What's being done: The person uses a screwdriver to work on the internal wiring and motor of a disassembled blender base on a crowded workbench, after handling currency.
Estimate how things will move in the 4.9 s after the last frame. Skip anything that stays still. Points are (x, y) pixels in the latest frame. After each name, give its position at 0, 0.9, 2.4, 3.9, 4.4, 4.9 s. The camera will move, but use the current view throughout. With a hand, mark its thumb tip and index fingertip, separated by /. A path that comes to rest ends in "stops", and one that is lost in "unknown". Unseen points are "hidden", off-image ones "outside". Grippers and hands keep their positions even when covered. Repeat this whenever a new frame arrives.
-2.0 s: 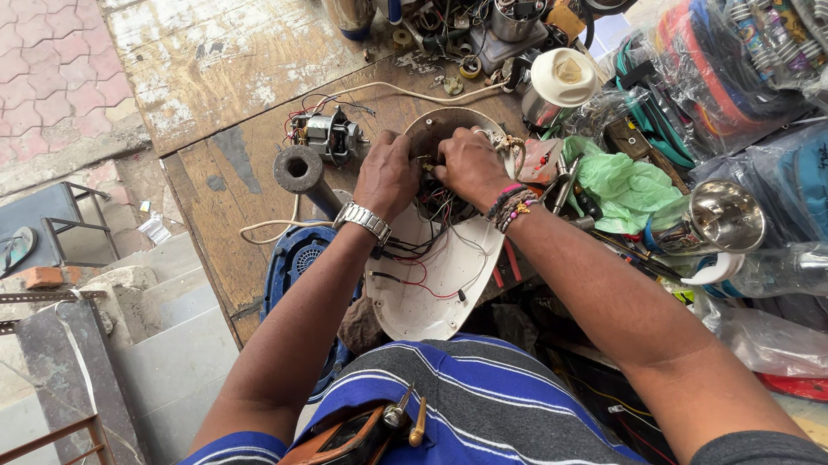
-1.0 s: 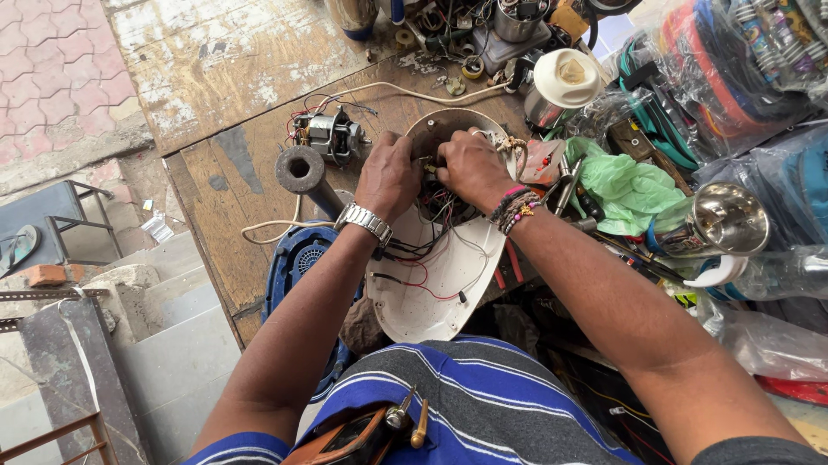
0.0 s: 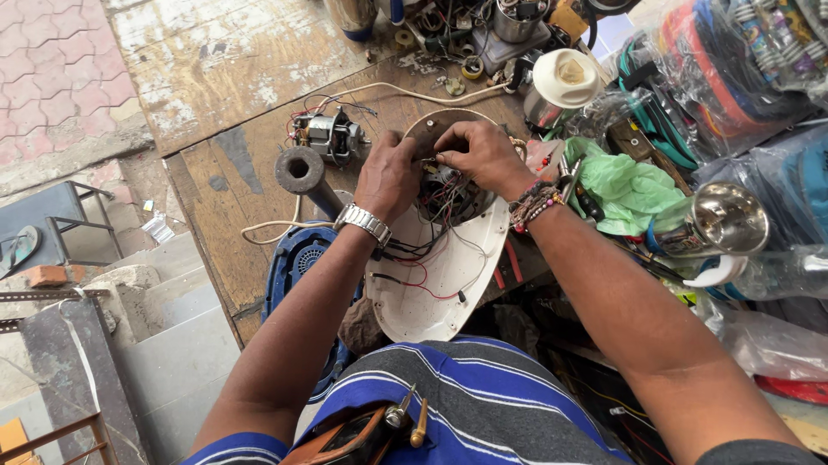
right hand: (438, 159)/(439, 148) (441, 166)/(438, 159) (439, 175)/(441, 166) (448, 166)/(445, 168) (441, 180)/(437, 169) (439, 178)/(443, 173)

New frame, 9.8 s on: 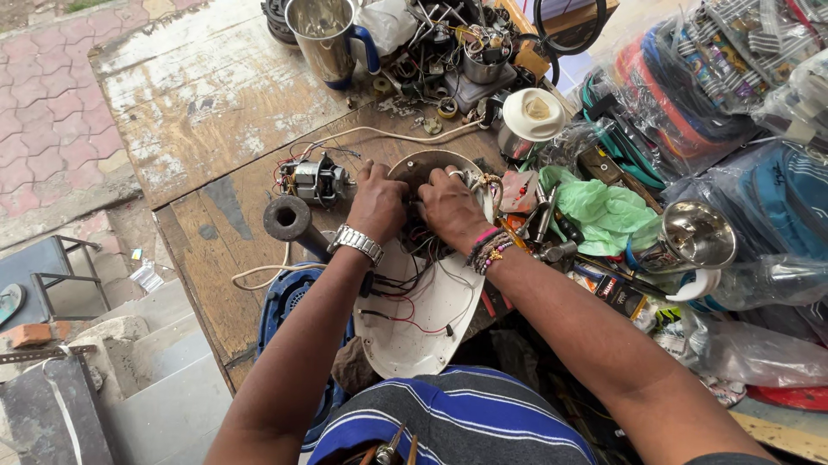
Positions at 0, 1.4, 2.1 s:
orange-handled screwdriver: (512, 232) hidden (533, 204)
bundle of blender wires with small connector: (415, 229) (424, 222) (426, 216)
right hand: (424, 205)/(429, 200) (443, 182)/(447, 167) (536, 216)/(552, 199)

